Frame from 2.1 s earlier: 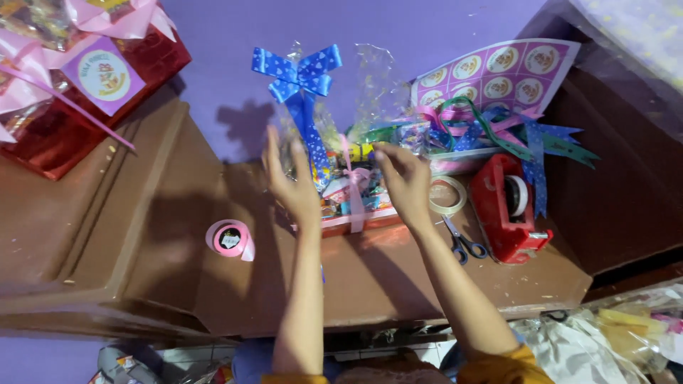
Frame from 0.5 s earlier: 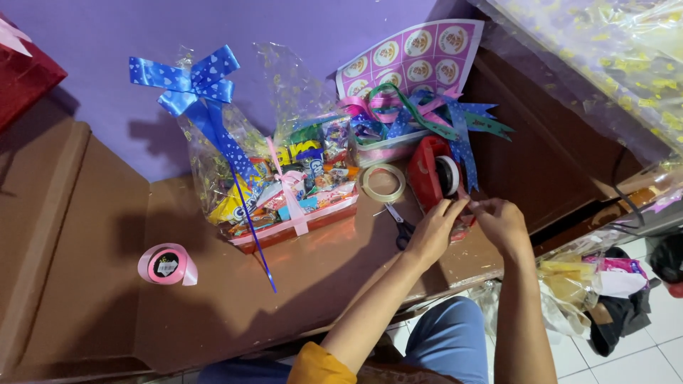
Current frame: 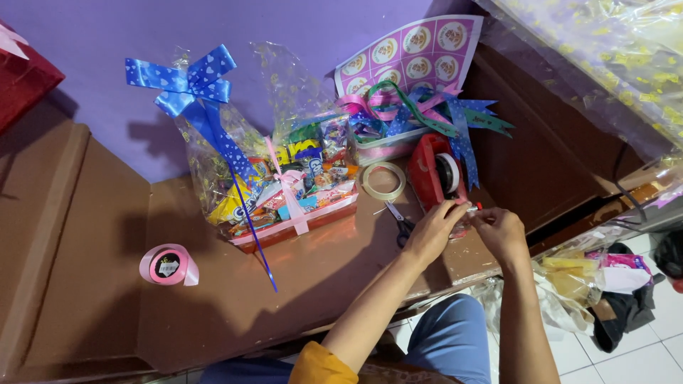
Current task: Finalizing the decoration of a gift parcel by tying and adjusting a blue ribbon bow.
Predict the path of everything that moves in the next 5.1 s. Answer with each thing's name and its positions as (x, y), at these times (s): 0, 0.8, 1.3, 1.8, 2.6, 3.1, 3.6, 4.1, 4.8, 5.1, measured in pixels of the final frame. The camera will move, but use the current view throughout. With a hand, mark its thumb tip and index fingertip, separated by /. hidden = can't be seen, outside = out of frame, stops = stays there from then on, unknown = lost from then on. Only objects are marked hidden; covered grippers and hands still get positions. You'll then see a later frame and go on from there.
blue ribbon bow with white hearts: (190, 98) (190, 98) (190, 98) (178, 99) (174, 97) (179, 95) (186, 95) (176, 96) stops
small piece of clear tape: (472, 211) (472, 218) (341, 151) (270, 49) (303, 54) (306, 47) (245, 106) (221, 137) (201, 91) (202, 90)
left hand: (453, 219)/(470, 204) (462, 220)/(472, 207) (328, 183)/(328, 165) (204, 122)/(186, 103) (166, 123)/(151, 118) (175, 115)/(148, 117) (197, 122)/(173, 118) (198, 109)/(191, 124) (178, 88)/(169, 86) (174, 80)/(172, 79)
right hand: (473, 219)/(472, 215) (478, 222)/(480, 219) (340, 149)/(353, 131) (269, 57)/(281, 31) (297, 56)/(320, 37) (301, 47)/(327, 25) (244, 104)/(236, 102) (224, 141)/(218, 117) (199, 90)/(219, 58) (201, 86)/(217, 54)

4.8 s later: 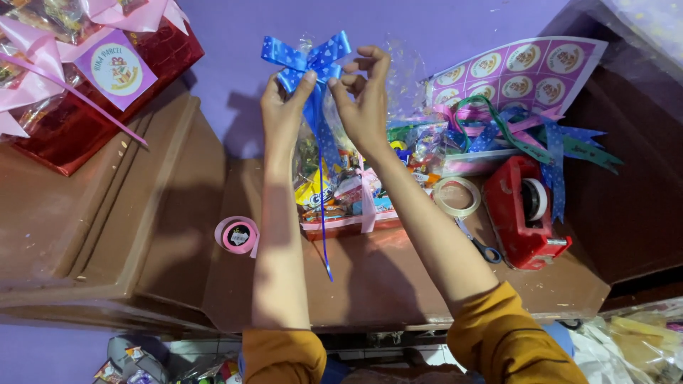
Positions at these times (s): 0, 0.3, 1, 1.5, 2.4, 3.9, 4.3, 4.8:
left hand: (311, 75)/(302, 72) (314, 67)/(308, 66) (311, 66)/(308, 71) (316, 69)/(312, 69) (310, 69)/(310, 69) (320, 75)/(318, 75) (319, 76)/(317, 73) (322, 81)/(309, 76)
right hand: (333, 79)/(358, 52) (333, 76)/(357, 48) (342, 76)/(365, 45) (340, 89)/(348, 63) (344, 75)/(349, 70) (333, 79)/(344, 57) (326, 78)/(347, 60) (320, 82)/(328, 83)

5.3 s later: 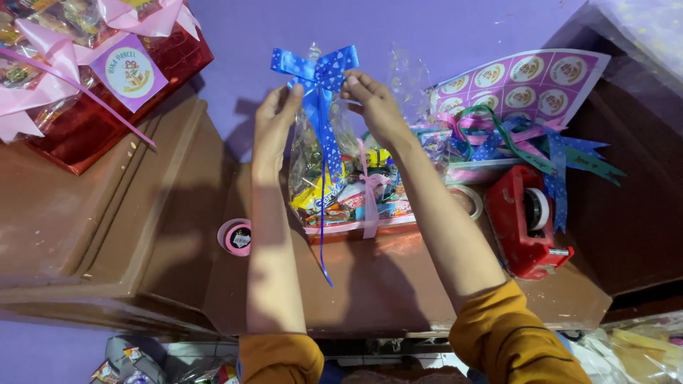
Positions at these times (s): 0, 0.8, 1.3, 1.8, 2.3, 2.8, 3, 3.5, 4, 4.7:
left hand: (301, 83)/(298, 83) (296, 69)/(301, 66) (308, 73)/(311, 78) (287, 68)/(285, 86) (279, 59)/(283, 55) (298, 93)/(299, 100) (299, 92)/(300, 100) (284, 87)/(289, 86) (278, 69)/(282, 64) (277, 65)/(278, 62)
right hand: (347, 78)/(338, 79) (336, 62)/(338, 73) (320, 73)/(333, 90) (344, 59)/(344, 73) (355, 57)/(352, 69) (335, 76)/(335, 82) (336, 76)/(338, 80) (352, 70)/(349, 74) (359, 55)/(353, 64) (358, 50)/(352, 53)

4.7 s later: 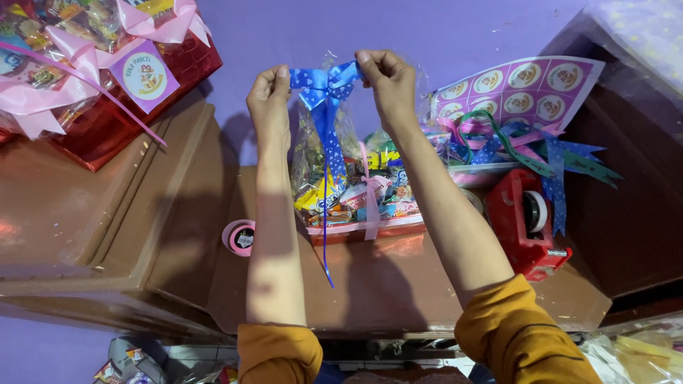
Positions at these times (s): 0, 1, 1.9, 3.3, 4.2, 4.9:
left hand: (283, 70)/(285, 68) (321, 77)/(321, 82) (317, 76)/(316, 80) (296, 93)/(296, 90) (323, 140)/(309, 133) (331, 191)/(328, 190)
right hand: (360, 56)/(355, 59) (350, 60)/(354, 80) (320, 82)/(344, 102) (348, 90)/(351, 94) (342, 155)/(347, 147) (341, 164)/(344, 169)

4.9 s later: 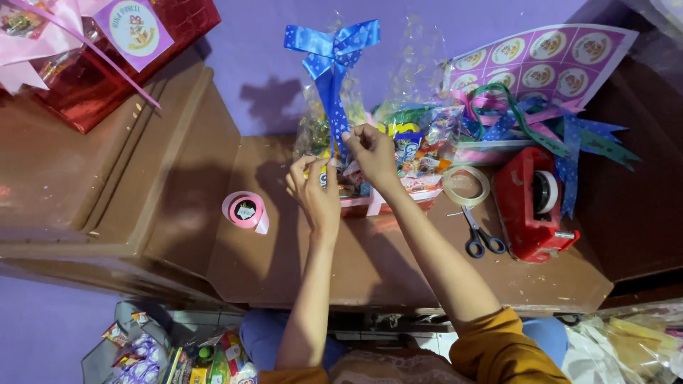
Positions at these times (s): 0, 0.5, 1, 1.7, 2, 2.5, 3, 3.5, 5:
left hand: (333, 164)/(330, 163) (306, 145)/(303, 145) (336, 159)/(333, 154) (335, 153)/(335, 151) (336, 153)/(332, 146) (331, 180)/(331, 174) (335, 185)/(332, 180) (329, 180)/(330, 179) (289, 196)/(290, 189)
right hand: (344, 136)/(347, 141) (353, 145)/(352, 145) (354, 156)/(353, 151) (352, 150)/(352, 146) (343, 134)/(346, 125) (334, 170)/(335, 169) (331, 194)/(331, 192) (330, 204)/(329, 202) (371, 180)/(371, 188)

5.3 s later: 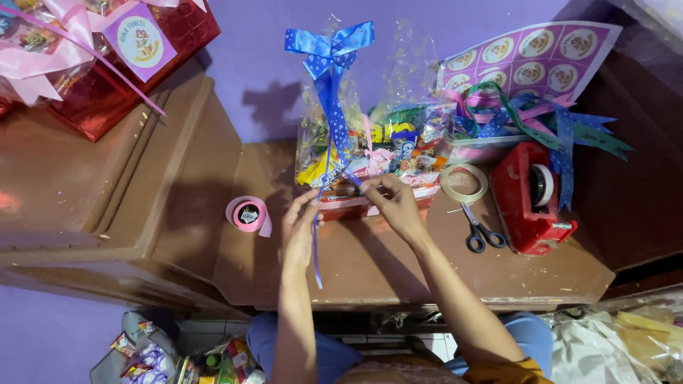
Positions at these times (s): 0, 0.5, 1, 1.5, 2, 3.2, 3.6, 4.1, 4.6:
left hand: (316, 201)/(315, 191) (330, 193)/(332, 187) (337, 185)/(336, 184) (331, 187)/(333, 185) (328, 189)/(327, 184) (317, 167)/(321, 160) (323, 168)/(325, 164) (307, 167)/(306, 165) (311, 167)/(306, 162)
right hand: (365, 187)/(365, 186) (352, 189)/(351, 185) (341, 197)/(343, 190) (337, 195)/(338, 187) (324, 174)/(325, 166) (321, 176)/(323, 180) (323, 172)/(325, 178) (328, 174)/(333, 160) (321, 173)/(321, 165)

